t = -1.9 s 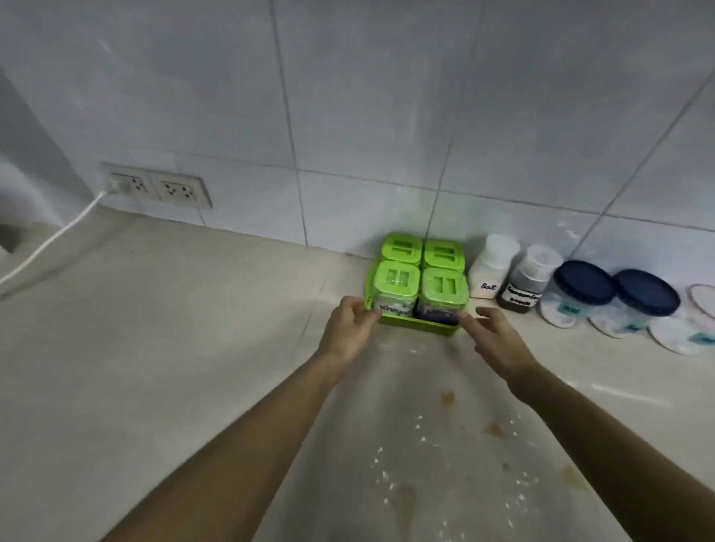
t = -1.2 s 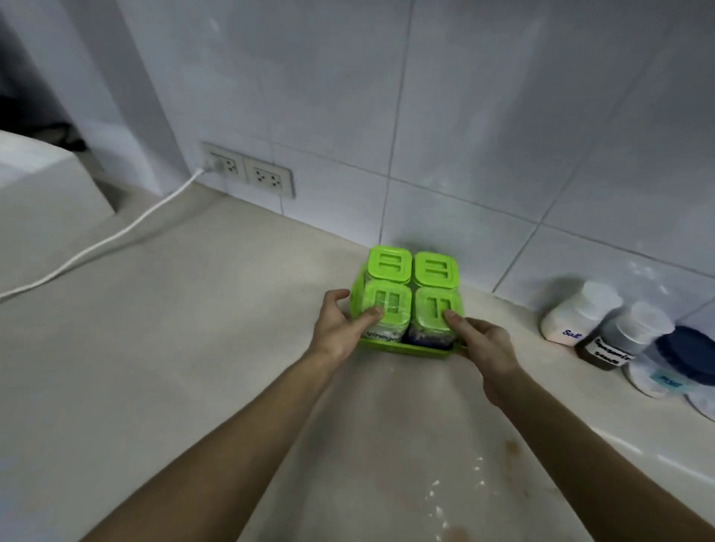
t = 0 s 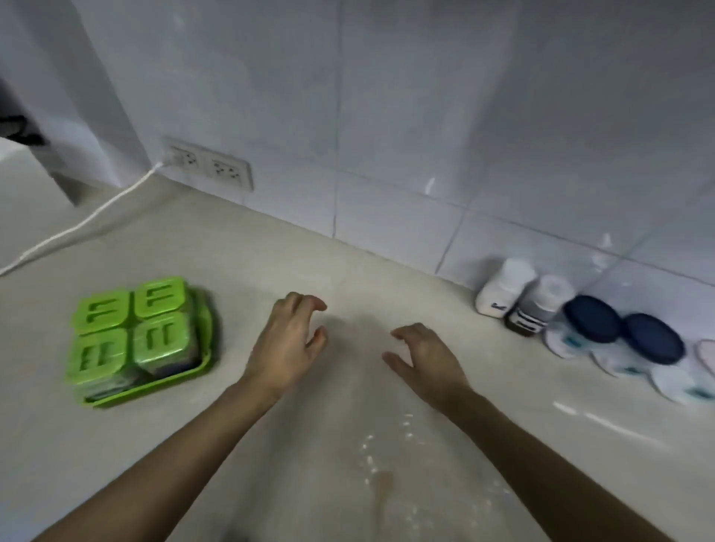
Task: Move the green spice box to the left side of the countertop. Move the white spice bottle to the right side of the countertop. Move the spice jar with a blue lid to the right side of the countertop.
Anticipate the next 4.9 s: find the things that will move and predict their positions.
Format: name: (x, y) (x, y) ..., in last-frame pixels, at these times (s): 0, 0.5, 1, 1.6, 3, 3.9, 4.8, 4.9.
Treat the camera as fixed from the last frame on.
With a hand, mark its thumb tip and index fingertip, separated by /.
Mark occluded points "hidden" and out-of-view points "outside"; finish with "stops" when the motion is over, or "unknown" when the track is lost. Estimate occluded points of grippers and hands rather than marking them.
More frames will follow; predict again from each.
white salt bottle: (504, 288) (488, 289) (473, 289) (228, 283) hidden (222, 278) (222, 278) hidden
dark spice bottle with clear cap: (538, 306) (545, 309) (514, 298) (267, 276) hidden (260, 269) stops
blue-lidded spice jar: (582, 326) (582, 326) (582, 326) hidden (597, 329) (292, 321) (232, 327) (232, 327)
blue-lidded spice jar: (639, 345) (639, 345) (639, 345) hidden (628, 345) (345, 321) (299, 315) (299, 315)
left hand: (336, 326)/(337, 307) (535, 299)/(545, 263) (469, 274)/(482, 255) (229, 267)/(243, 243) (627, 345)/(616, 303) (305, 330)/(297, 287) (427, 431)/(430, 407) (505, 435)/(507, 411)
right hand: (400, 353)/(408, 335) (560, 310)/(567, 276) (503, 287)/(513, 258) (255, 269)/(267, 238) (638, 357)/(659, 323) (335, 347)/(347, 296) (489, 422)/(499, 392) (573, 436)/(585, 412)

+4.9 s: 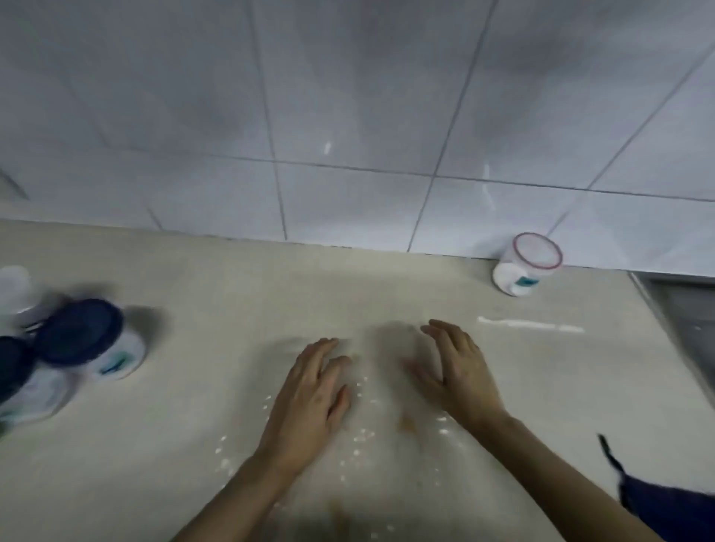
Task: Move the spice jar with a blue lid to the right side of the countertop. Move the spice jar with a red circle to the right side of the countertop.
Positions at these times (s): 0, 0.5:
left hand: (345, 386)/(347, 360) (464, 334)/(453, 318)
right hand: (411, 361)/(424, 333) (513, 276)/(544, 237)

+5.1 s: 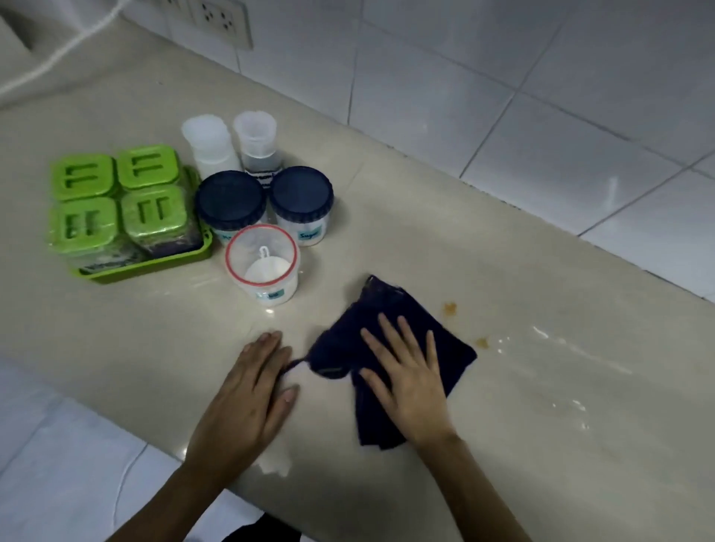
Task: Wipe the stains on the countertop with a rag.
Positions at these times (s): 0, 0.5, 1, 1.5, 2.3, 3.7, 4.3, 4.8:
dark blue rag: (391, 358) (359, 360) (619, 462) outside (594, 357) (489, 422) outside outside
left hand: (293, 386)/(288, 348) (293, 387)/(288, 351) (435, 428)/(434, 392) (458, 436)/(447, 393) (452, 433)/(449, 391) (391, 421)/(395, 380) (545, 535)/(530, 476) (420, 471)/(413, 429)
right hand: (382, 360)/(388, 322) (326, 375)/(333, 335) (577, 440)/(603, 425) (697, 492)/outside (560, 342)/(582, 323) (473, 453)/(500, 416) outside (486, 532)/(499, 488)

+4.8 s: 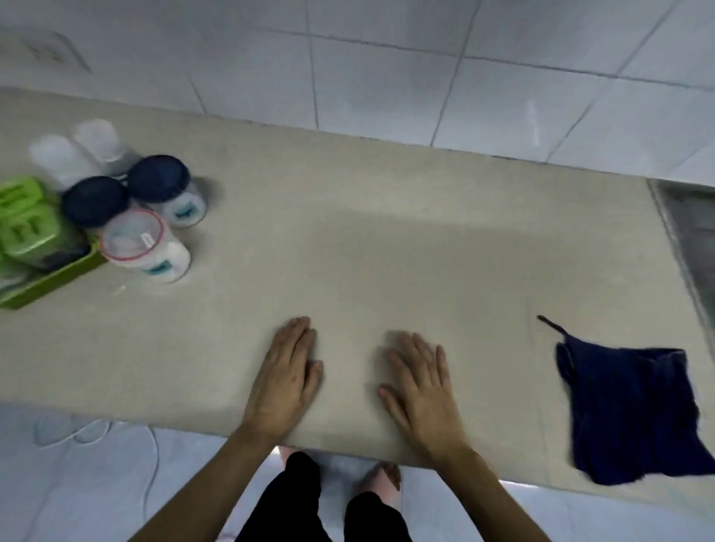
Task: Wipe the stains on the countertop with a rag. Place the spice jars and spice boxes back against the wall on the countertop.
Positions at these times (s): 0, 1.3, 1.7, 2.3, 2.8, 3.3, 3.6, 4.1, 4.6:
blue-lidded spice jar: (96, 203) (96, 203) (96, 203) (96, 203) (96, 203) (95, 208) (240, 190) (391, 144) (417, 146)
blue-lidded spice jar: (166, 190) (166, 190) (166, 190) (166, 190) (166, 190) (182, 185) (348, 156) (446, 136) (459, 131)
red-rimmed clear spice jar: (145, 245) (416, 217) (505, 160) (509, 143) stops
left hand: (308, 359)/(302, 334) (351, 295)/(350, 272) (378, 281)/(369, 267) (369, 280)/(366, 263) (109, 219)/(64, 200) (113, 216)/(69, 185) (261, 197)/(232, 155) (406, 150)/(391, 114) (357, 169)/(356, 141)
right hand: (371, 383)/(378, 351) (391, 225)/(422, 188) (489, 161)/(524, 132) (431, 217)/(447, 193) (181, 212)/(188, 164) (165, 206)/(164, 157) (340, 166)/(356, 129) (436, 140)/(461, 115) (424, 171)/(428, 141)

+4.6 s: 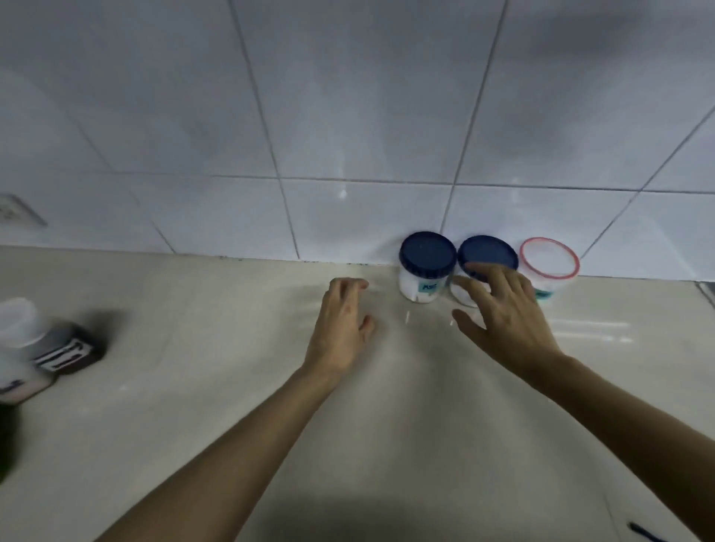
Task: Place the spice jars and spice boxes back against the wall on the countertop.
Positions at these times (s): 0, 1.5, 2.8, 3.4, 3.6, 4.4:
green spice box set: (7, 438) (7, 438) (7, 438) (40, 418) (126, 377) (306, 284)
white salt bottle: (18, 378) (240, 317) (347, 249) stops
dark spice bottle with clear cap: (47, 339) (333, 268) (390, 254) stops
left hand: (362, 322)/(359, 287) (224, 312)/(237, 275) (32, 479)/(40, 463) outside outside (227, 282)/(213, 280)
right hand: (448, 321)/(449, 283) (308, 266)/(319, 232) (75, 428)/(90, 404) outside/(7, 402) (62, 398)/(114, 368) (299, 279)/(327, 282)

